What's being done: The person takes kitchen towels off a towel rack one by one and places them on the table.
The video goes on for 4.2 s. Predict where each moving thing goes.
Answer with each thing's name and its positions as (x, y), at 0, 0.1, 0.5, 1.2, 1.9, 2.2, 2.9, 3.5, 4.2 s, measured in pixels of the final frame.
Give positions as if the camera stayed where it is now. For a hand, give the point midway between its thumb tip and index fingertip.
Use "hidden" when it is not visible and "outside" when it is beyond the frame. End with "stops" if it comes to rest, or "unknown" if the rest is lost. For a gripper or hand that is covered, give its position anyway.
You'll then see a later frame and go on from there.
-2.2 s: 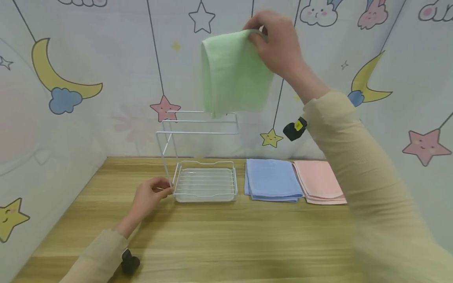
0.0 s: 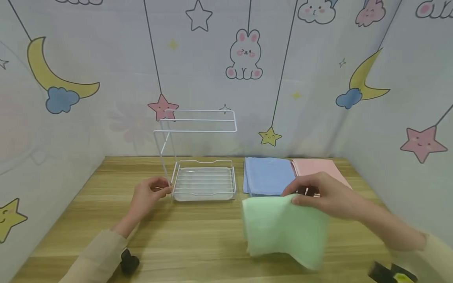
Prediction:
light green folded towel: (286, 229) (290, 235) (295, 245) (289, 233) (287, 230) stops
right hand: (282, 198) (285, 203) (289, 210) (276, 197) (272, 196) stops

